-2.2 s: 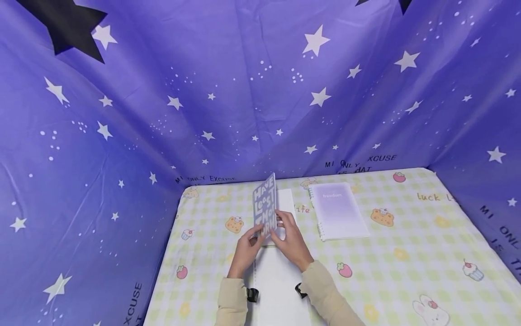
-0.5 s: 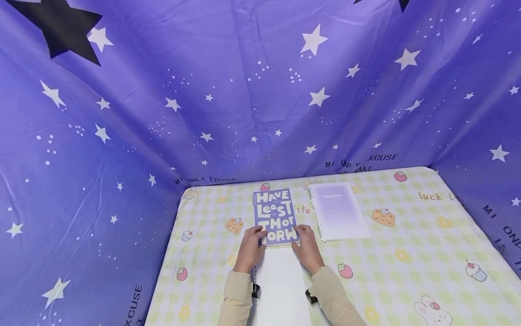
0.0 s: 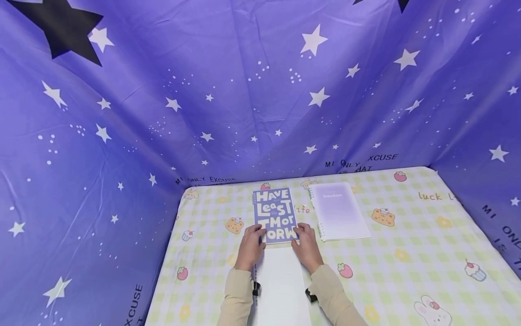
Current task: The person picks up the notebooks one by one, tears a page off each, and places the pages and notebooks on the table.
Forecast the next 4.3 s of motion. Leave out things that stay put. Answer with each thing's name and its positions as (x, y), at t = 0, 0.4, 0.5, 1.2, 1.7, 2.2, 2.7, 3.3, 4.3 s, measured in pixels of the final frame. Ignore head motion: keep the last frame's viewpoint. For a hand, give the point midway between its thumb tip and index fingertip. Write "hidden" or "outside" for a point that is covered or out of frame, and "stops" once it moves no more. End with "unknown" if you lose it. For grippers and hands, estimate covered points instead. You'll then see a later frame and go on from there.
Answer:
left hand: (272, 237) (277, 234) (280, 233) (315, 232) (332, 233) (344, 234) stops
right hand: (301, 235) (303, 229) (307, 227) (345, 225) (362, 228) (366, 231) (367, 229) (367, 229) (370, 225)

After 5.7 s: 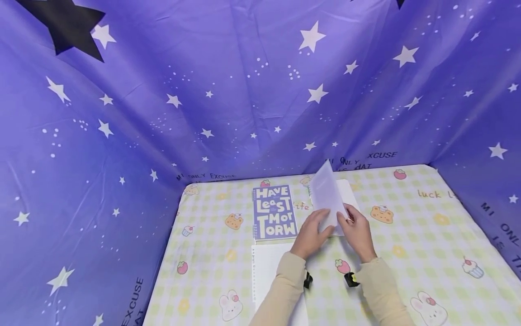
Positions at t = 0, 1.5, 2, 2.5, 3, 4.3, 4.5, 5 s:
pale lavender notebook: (332, 201) (316, 207) stops
left hand: (339, 218) (292, 209) (283, 218) (283, 222) (301, 218) (332, 231) stops
right hand: (347, 208) (309, 228) (307, 233) (307, 235) (318, 214) (328, 191) stops

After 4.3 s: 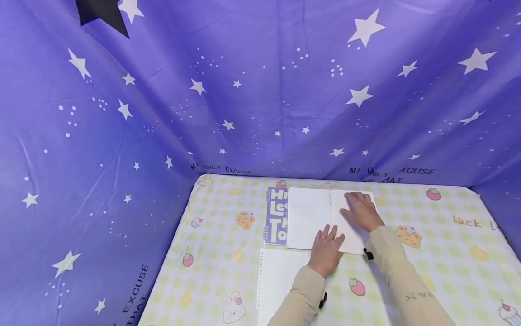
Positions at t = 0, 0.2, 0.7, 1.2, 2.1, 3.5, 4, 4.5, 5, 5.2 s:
white notebook page: (353, 227) (353, 227) (353, 227) (353, 224) (358, 226) (358, 224) (355, 225) (355, 233) (356, 239) (357, 242)
right hand: (351, 202) (350, 201) (349, 199) (355, 200) (369, 208) (354, 227) (354, 235) (358, 239) (368, 245) (371, 249)

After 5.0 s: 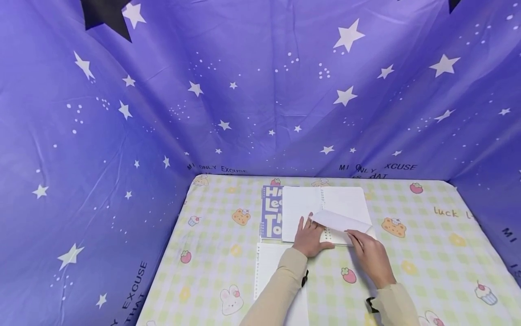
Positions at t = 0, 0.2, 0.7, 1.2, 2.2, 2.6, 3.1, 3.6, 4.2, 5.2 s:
white notebook page: (344, 223) (345, 225) (348, 231) (349, 239) (349, 252) (352, 261) (362, 280) (364, 268) (368, 259) (360, 286)
left hand: (337, 233) (338, 233) (337, 232) (336, 231) (331, 227) (334, 227) (338, 229) (339, 228) (350, 260) (342, 271)
right hand: (356, 235) (360, 238) (368, 245) (378, 249) (372, 263) (377, 265) (384, 266) (393, 253) (405, 239) (389, 263)

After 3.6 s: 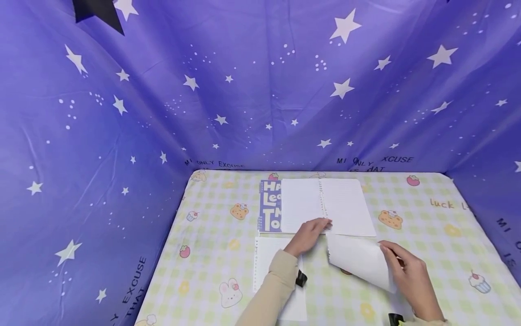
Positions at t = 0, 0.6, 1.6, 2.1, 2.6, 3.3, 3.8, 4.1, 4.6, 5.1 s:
white notebook page: (360, 260) (363, 251) (357, 277) (358, 280) (346, 275) stops
left hand: (336, 222) (347, 252) (340, 263) (339, 264) (331, 254) (305, 225) (299, 223) (300, 224) (300, 224) (294, 223)
right hand: (389, 245) (401, 231) (386, 255) (384, 261) (380, 253) (343, 232) (331, 227) stops

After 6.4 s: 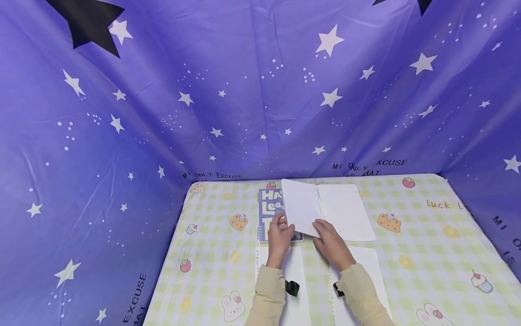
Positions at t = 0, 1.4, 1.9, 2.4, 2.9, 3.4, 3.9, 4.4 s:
pale lavender notebook: (322, 211) (333, 210) (337, 211) (337, 206) (341, 206) (345, 208) (346, 210) (346, 213)
left hand: (296, 220) (323, 212) (327, 211) (341, 222) (346, 231) (347, 238) stops
right hand: (322, 232) (322, 218) (334, 213) (347, 213) (366, 217) (376, 223) (380, 230) (383, 232)

